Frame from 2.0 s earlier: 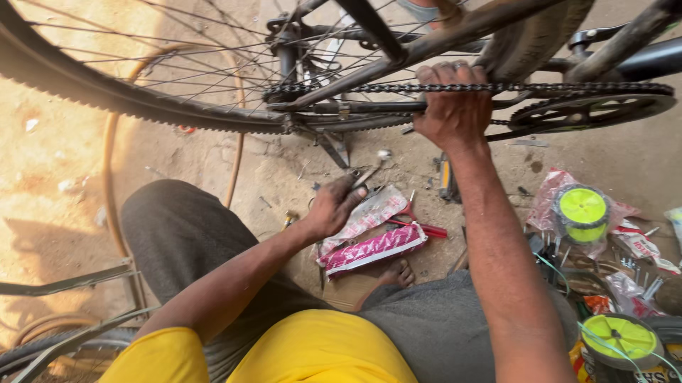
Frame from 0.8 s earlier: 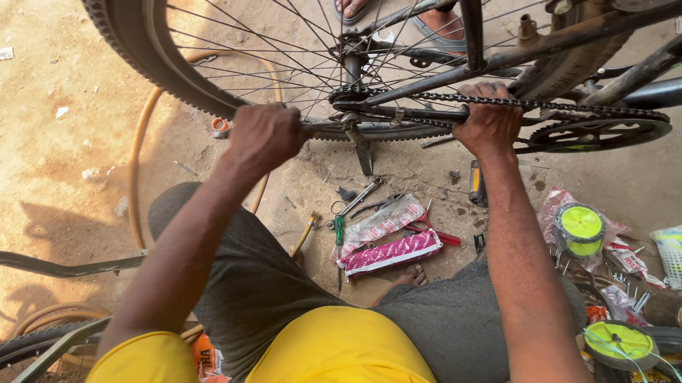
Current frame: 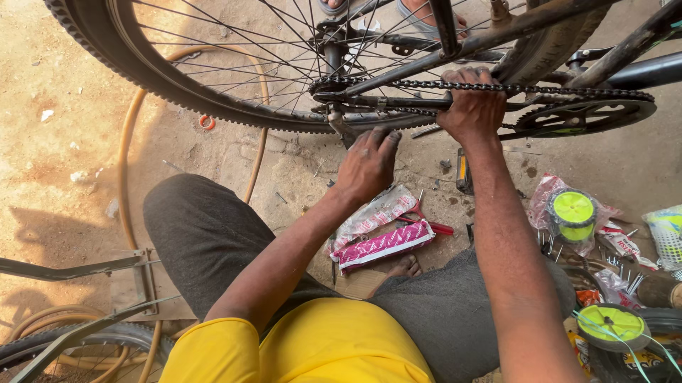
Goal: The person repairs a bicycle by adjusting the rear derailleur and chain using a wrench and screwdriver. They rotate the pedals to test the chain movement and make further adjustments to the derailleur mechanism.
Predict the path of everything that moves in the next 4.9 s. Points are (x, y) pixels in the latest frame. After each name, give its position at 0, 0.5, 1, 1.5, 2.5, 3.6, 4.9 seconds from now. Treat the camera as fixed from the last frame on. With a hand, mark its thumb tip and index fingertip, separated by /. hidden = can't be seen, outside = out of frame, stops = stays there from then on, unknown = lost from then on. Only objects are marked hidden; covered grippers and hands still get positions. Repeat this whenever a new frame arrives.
long offset ring wrench: hidden hidden hidden (319, 211) (365, 112) (356, 116) (378, 119)
left hand: (391, 151)/(399, 132) (439, 112)/(442, 86) (442, 84)/(435, 87) (452, 86)/(445, 87) (462, 100)/(458, 97) (464, 110)/(461, 108) (459, 105)/(455, 104)
right hand: (438, 101)/(451, 80) (448, 94)/(456, 80) (400, 184)/(397, 174) (330, 216)/(328, 201) (370, 121)/(370, 118) (367, 117)/(369, 107) (373, 123)/(374, 117)

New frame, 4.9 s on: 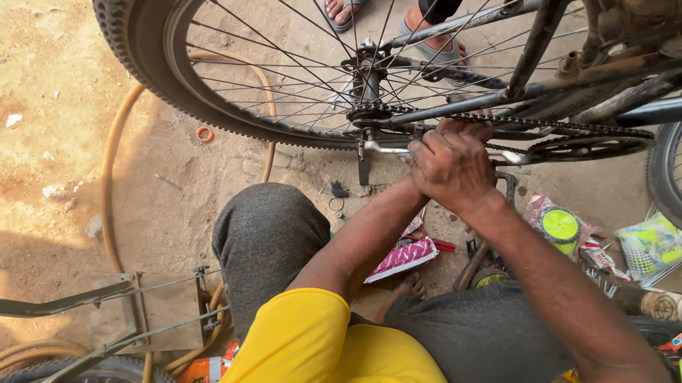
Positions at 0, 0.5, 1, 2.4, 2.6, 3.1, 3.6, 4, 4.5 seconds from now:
long offset ring wrench: (443, 152) (438, 150) (445, 131) (449, 144) (431, 127) (452, 141) (444, 141) (430, 114) (444, 124)
right hand: (416, 148)/(416, 143) (408, 140)/(414, 132) (407, 136)/(418, 145) (420, 147)/(417, 145) (403, 139)/(412, 143) (413, 137)/(423, 146) (412, 142)/(418, 142) (395, 129)/(408, 136) (410, 135)/(422, 145)

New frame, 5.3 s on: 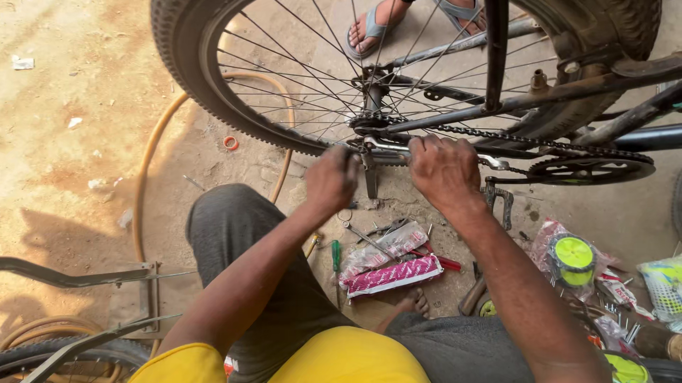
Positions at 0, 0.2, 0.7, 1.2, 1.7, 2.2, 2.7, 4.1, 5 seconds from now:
long offset ring wrench: (435, 153) (415, 157) (426, 149) (411, 163) (424, 157) (428, 159) (414, 161) stops
bicycle pedal on crank: (494, 206) (494, 206) (494, 206) (494, 206) (494, 206) (502, 208) (511, 210) (552, 215) outside
left hand: (359, 166)/(354, 166) (366, 149)/(356, 145) (367, 146)/(354, 140) (368, 149)/(339, 112) (373, 149)/(346, 118) (373, 150)/(338, 109) (376, 148)/(342, 101) (371, 149)/(338, 105) (373, 151)/(344, 103)
right hand: (422, 153)/(428, 155) (402, 150)/(409, 154) (408, 159)/(422, 161) (402, 153)/(406, 156) (417, 164)/(428, 167) (456, 168)/(461, 172) (488, 170)/(493, 156) (524, 228)/(524, 204) (426, 172)/(442, 176)

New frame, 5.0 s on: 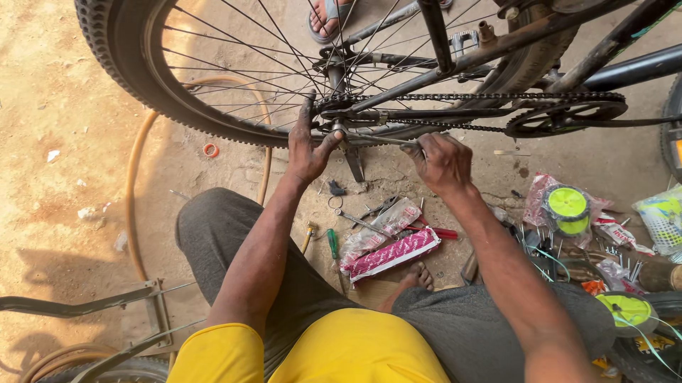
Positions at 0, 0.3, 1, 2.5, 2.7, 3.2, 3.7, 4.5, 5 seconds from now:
long offset ring wrench: (389, 140) (397, 128) (387, 142) (396, 141) (390, 143) (378, 144) (386, 134) (396, 138) (395, 134)
left hand: (344, 134)/(309, 91) (344, 132)/(309, 92) (342, 131)/(308, 98) (340, 132)/(322, 122) (338, 133)/(321, 122) (338, 135)/(322, 127) (337, 131)/(323, 124) (343, 130)/(318, 115) (337, 128)/(317, 115)
right hand: (403, 146)/(420, 148) (417, 136)/(438, 131) (397, 143)/(407, 142) (405, 152)/(438, 162) (411, 154)/(442, 161) (375, 155)/(386, 152) (384, 141)/(400, 138) (414, 223)/(411, 214) (340, 259)/(332, 250)

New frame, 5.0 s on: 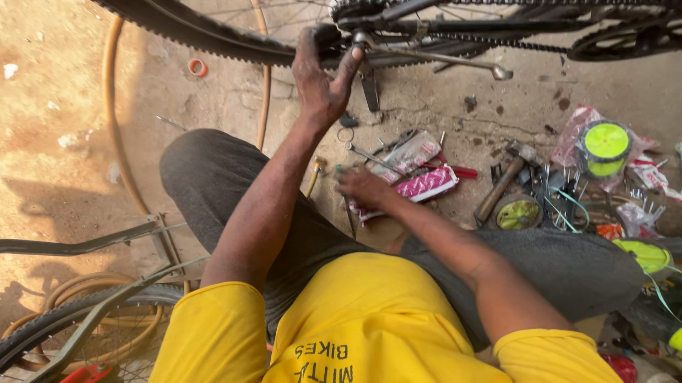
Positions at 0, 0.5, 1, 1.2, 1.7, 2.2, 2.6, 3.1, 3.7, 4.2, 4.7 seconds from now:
long offset ring wrench: (433, 56) (428, 57) (462, 47) (364, 72) (317, 42) (321, 41) (328, 38) (332, 40) (338, 52) (329, 36) (333, 34)
green-handled screwdriver: (345, 200) (388, 152) (499, 142) (487, 122) (445, 106) (418, 97) (429, 90) (442, 110) (431, 121) (436, 124) (451, 102)
left hand: (358, 46)/(331, 27) (376, 61)/(355, 39) (435, 53)/(455, 28) (385, 46)/(384, 53) (329, 45)/(329, 57) (354, 46)/(339, 58) (361, 40)/(329, 41) (364, 38)/(345, 47) (368, 54)/(349, 61) (370, 35)/(354, 43) (370, 39)/(352, 48)
right hand: (349, 197)/(341, 188) (395, 160)/(396, 156) (509, 161)/(499, 140) (490, 141)/(488, 119) (459, 130)/(461, 103) (431, 138)/(434, 107) (449, 128)/(447, 86) (439, 143)/(451, 100) (404, 143)/(422, 108) (426, 144)/(437, 114) (434, 138)/(444, 101)

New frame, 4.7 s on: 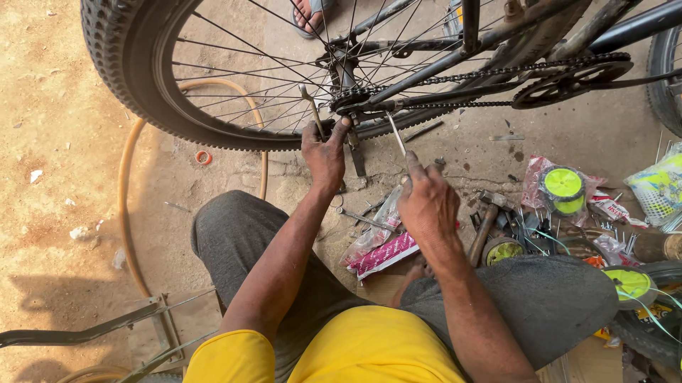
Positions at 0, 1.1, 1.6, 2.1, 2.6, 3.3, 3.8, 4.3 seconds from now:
long offset ring wrench: (318, 119) (319, 113) (320, 114) (330, 136) (396, 157) (401, 132) (379, 139) (401, 170)
green-handled screwdriver: (406, 155) (394, 147) (390, 146) (385, 195) (324, 249) stops
left hand: (347, 120)/(333, 128) (351, 115)/(337, 121) (352, 113)/(339, 124) (342, 132)/(344, 147) (336, 117)/(327, 115) (359, 121)/(336, 117) stops
right hand: (410, 190)/(413, 160) (389, 168)/(402, 141) (380, 154)/(392, 140) (377, 198)/(386, 184) (412, 172)/(416, 170) (406, 140)/(412, 142) (385, 150)/(380, 142) (412, 175)/(399, 171)

